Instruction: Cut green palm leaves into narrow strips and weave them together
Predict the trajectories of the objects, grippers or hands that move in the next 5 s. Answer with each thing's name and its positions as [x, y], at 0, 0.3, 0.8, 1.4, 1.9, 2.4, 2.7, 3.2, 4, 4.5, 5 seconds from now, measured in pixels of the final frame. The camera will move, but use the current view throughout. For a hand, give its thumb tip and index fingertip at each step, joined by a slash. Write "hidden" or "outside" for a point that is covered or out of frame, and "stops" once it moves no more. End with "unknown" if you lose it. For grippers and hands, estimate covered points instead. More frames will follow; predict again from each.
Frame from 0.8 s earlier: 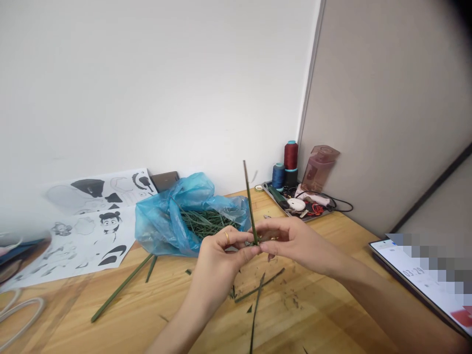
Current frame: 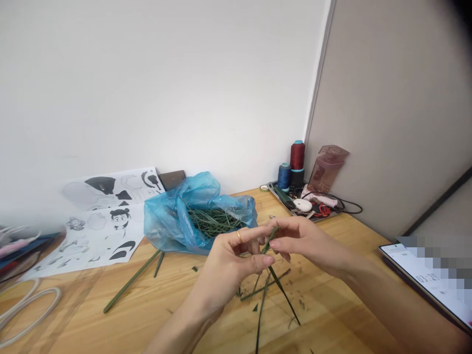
green palm leaf strip: [267, 252] [267, 251] [259, 237] [264, 241] [268, 233] [266, 238] [263, 239] stops
left hand: [277, 257]/[275, 228] [278, 260]/[268, 216] [254, 232]/[251, 225] [261, 249]/[259, 253] [259, 239]/[248, 229] [272, 243]/[262, 235] [265, 241]/[260, 243] [257, 234]/[255, 234] [251, 232]/[248, 233] [259, 234]/[257, 239] [255, 237]/[254, 246]
right hand: [269, 243]/[264, 240] [287, 207]/[286, 208] [294, 208]/[288, 198] [270, 243]/[266, 241] [276, 229]/[273, 230] [272, 237]/[271, 240] [268, 242]/[265, 231] [268, 245]/[269, 250] [277, 238]/[268, 241] [285, 236]/[272, 236] [282, 233]/[275, 235]

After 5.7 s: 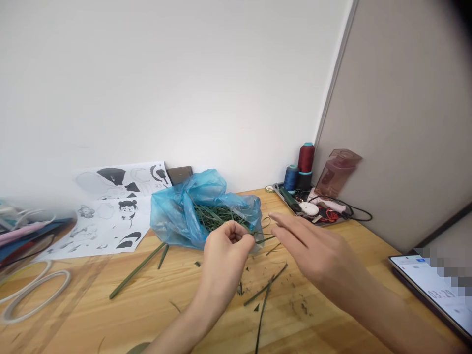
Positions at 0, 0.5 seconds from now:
right hand: [291, 238]/[274, 233] [282, 222]/[275, 226]

